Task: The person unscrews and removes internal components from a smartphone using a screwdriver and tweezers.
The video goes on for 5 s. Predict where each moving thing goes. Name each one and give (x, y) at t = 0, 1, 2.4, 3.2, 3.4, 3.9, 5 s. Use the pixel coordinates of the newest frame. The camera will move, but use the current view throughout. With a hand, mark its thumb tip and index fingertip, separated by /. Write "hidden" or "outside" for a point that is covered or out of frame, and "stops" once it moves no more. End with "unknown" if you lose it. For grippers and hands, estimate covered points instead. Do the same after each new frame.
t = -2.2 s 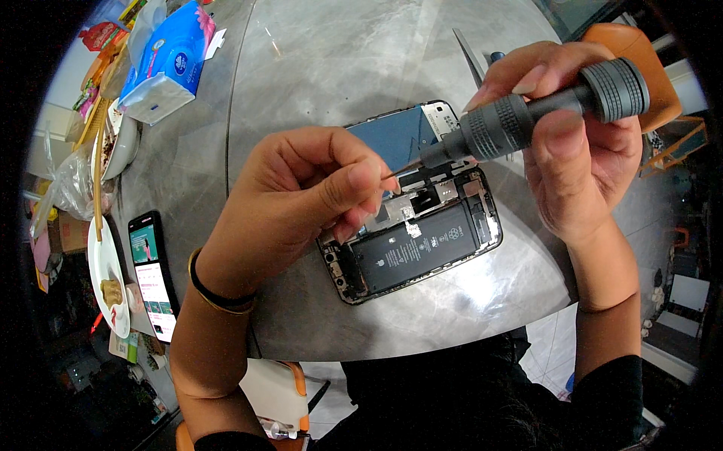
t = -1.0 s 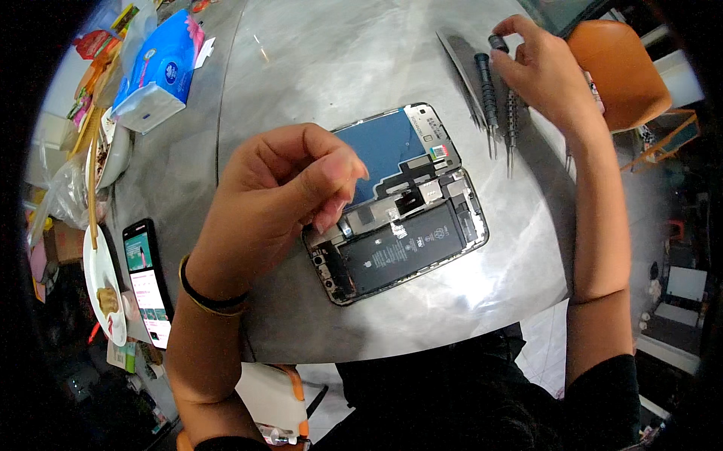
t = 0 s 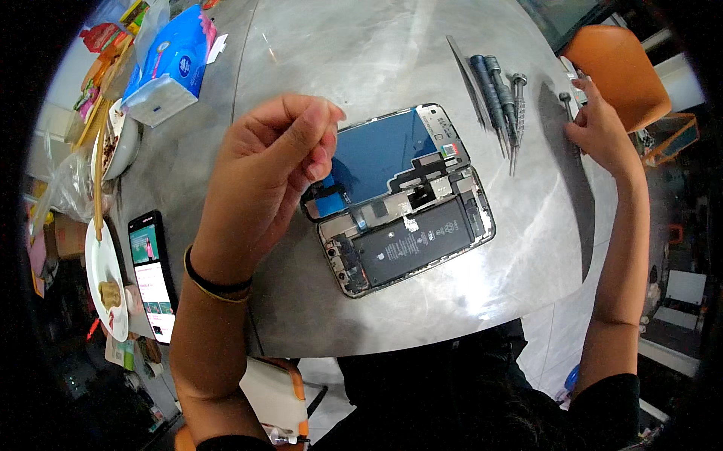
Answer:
silver dimpled screwdriver: (572, 122) (460, 61) (474, 56) (468, 52) (468, 53) (458, 113) (404, 186)
left hand: (315, 104)/(340, 116) (359, 138)/(343, 171) (359, 133)/(335, 168) (352, 126)/(334, 164) (351, 126)/(336, 163) (298, 102)/(325, 103) (307, 104)/(328, 101)
right hand: (572, 118)/(577, 83) (512, 31)/outside (507, 59)/outside (477, 67)/outside (475, 67)/outside (462, 138)/(448, 7) (385, 213)/(386, 64)

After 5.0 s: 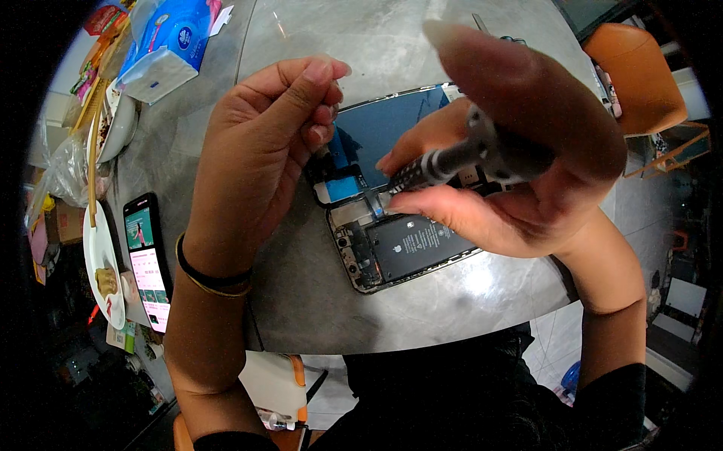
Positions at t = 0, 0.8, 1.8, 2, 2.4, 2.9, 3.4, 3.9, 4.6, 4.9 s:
silver dimpled screwdriver: (427, 169) (400, 144) (404, 173) (405, 169) (400, 183) (424, 162) hidden hidden hidden hidden
left hand: (320, 70)/(344, 70) (318, 82)/(340, 80) (316, 67)/(340, 64) (308, 70)/(332, 61) (315, 75)/(333, 59) (318, 74)/(339, 60) (357, 84)/(378, 99) (364, 92)/(383, 108) (365, 88)/(383, 107) (362, 86)/(382, 110)
right hand: (408, 199)/(433, 11) (402, 173)/(382, 34) (387, 230)/(344, 102) (389, 234)/(348, 104) (399, 220)/(356, 125) (410, 187)/outside unknown

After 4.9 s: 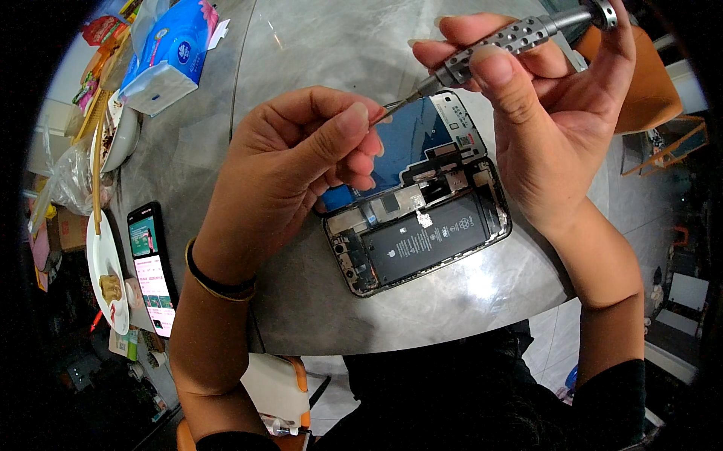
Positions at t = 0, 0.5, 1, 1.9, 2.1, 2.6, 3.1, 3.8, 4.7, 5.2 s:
silver dimpled screwdriver: hidden hidden hidden (488, 49) (487, 48) (483, 50) (491, 50) (469, 119) (462, 135) (462, 148)
left hand: (350, 99)/(371, 120) (354, 102)/(373, 120) (361, 110)/(374, 123) (350, 102)/(367, 109) (355, 106)/(368, 110) (357, 111)/(368, 113) (365, 114)/(370, 115) (331, 93)/(344, 90) (377, 197)/(385, 122) (378, 198)/(385, 113)

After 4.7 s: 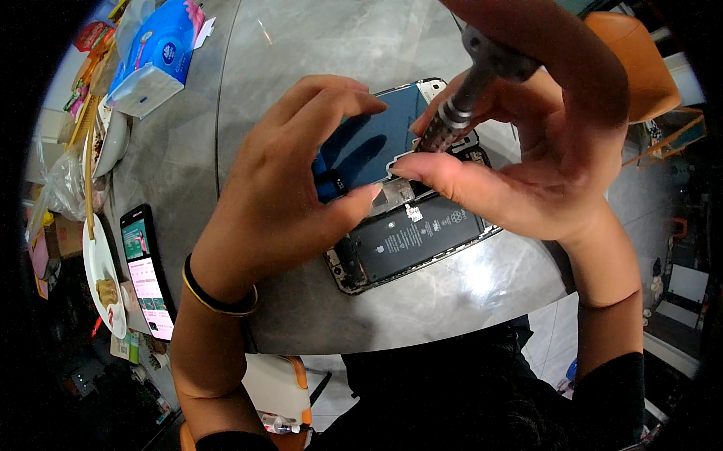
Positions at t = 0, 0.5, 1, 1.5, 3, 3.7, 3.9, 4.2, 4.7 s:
silver dimpled screwdriver: (446, 124) (446, 138) (440, 150) (436, 156) (439, 156) (433, 164) (438, 157) (432, 158) (438, 149)
left hand: (365, 193)/(370, 113) (367, 193)/(370, 104) (372, 207)/(365, 116) (375, 196)/(369, 113) (366, 190)/(368, 117) stops
right hand: (443, 171)/(463, 23) (445, 184)/(453, 40) (425, 196)/(400, 60) (410, 213)/(362, 80) (431, 215)/(414, 58) (426, 218)/(394, 52) (432, 213)/(406, 45) (432, 198)/(458, 22) (420, 199)/(404, 37)

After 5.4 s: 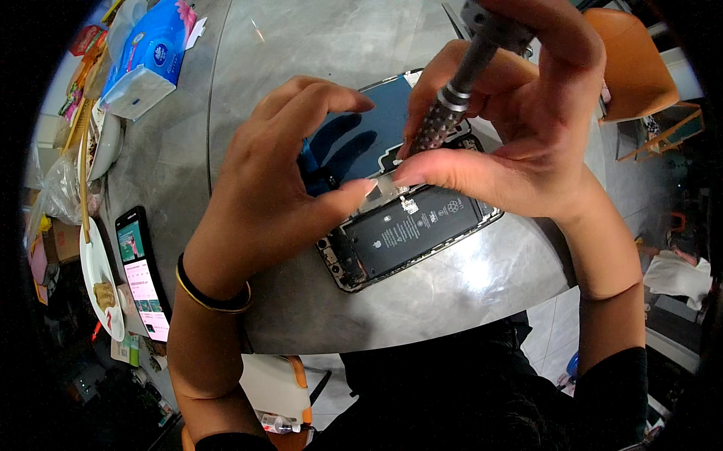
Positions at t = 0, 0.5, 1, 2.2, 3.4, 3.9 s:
silver dimpled screwdriver: (442, 118) (434, 132) (432, 136) (432, 127) (421, 110) (458, 59)
left hand: (361, 186)/(358, 106) (364, 185)/(359, 108) (365, 187)/(360, 115) (366, 200)/(360, 114) (371, 222)/(365, 120) (343, 185)/(335, 121)
right hand: (414, 150)/outside (417, 200)/(379, 27) (418, 204)/(382, 47) (379, 138)/outside (422, 146)/outside (441, 88)/outside

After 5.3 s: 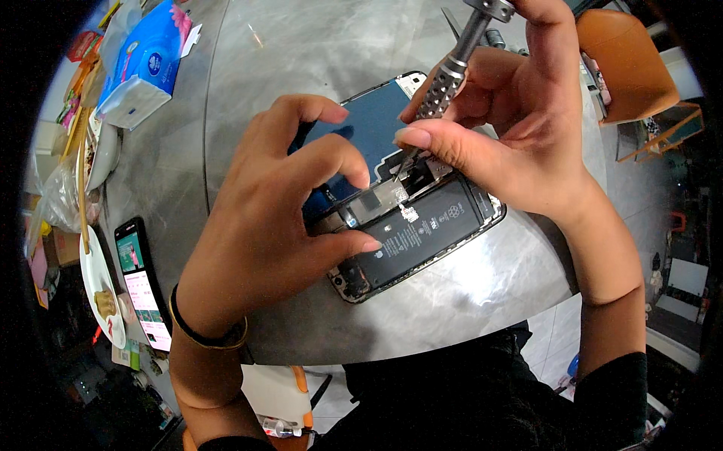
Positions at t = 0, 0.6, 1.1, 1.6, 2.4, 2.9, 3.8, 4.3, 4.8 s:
silver dimpled screwdriver: (442, 90) (433, 96) (430, 111) (430, 112) (458, 101) (445, 117) (441, 158) (441, 142) (433, 100)
left hand: (362, 244)/(347, 186) (368, 255)/(360, 197) (365, 252)/(364, 206) (363, 250)/(346, 203) (364, 246)/(349, 199) (366, 249)/(349, 207) (370, 250)/(353, 194) (370, 244)/(360, 198) (367, 227)/(363, 197)
right hand: (425, 133)/outside (419, 143)/outside (422, 146)/outside (433, 145)/(452, 18) (455, 149)/(477, 38) (460, 153)/(480, 53) (473, 164)/(481, 79) (458, 160)/(452, 81) (442, 147)/(428, 73)

